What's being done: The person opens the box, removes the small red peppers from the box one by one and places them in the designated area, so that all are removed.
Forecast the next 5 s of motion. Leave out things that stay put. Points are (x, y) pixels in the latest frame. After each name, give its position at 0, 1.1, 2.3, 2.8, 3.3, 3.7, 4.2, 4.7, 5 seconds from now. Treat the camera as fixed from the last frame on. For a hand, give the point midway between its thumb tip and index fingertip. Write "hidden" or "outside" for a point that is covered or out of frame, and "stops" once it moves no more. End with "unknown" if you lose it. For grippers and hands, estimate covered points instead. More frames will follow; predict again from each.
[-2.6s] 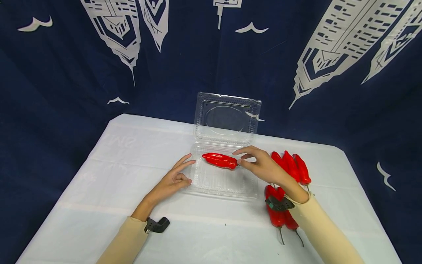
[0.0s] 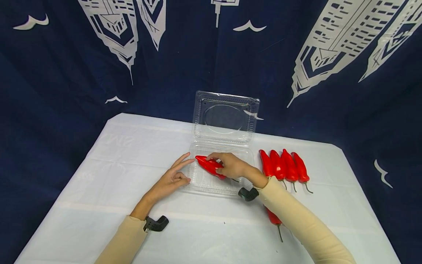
red pepper: (212, 167) (212, 168) (220, 162) (227, 161) (232, 161) (237, 162) (249, 163) (261, 166) (268, 168)
right hand: (216, 166) (215, 169) (222, 163) (229, 163) (236, 164) (240, 165) (252, 166) (265, 169) (272, 172)

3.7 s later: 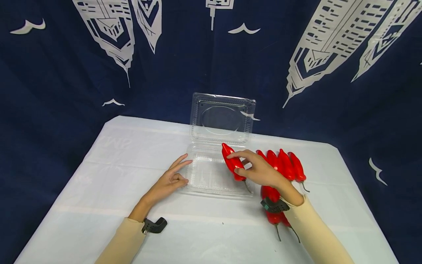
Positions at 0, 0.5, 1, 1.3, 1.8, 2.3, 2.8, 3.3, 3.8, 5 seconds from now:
red pepper: (234, 162) (246, 163) (258, 166) (264, 168) (271, 173) (282, 182) (291, 189) (297, 193) (298, 199) (299, 205)
right hand: (237, 165) (248, 166) (262, 169) (268, 171) (276, 175) (285, 183) (294, 188) (298, 192) (301, 199) (303, 207)

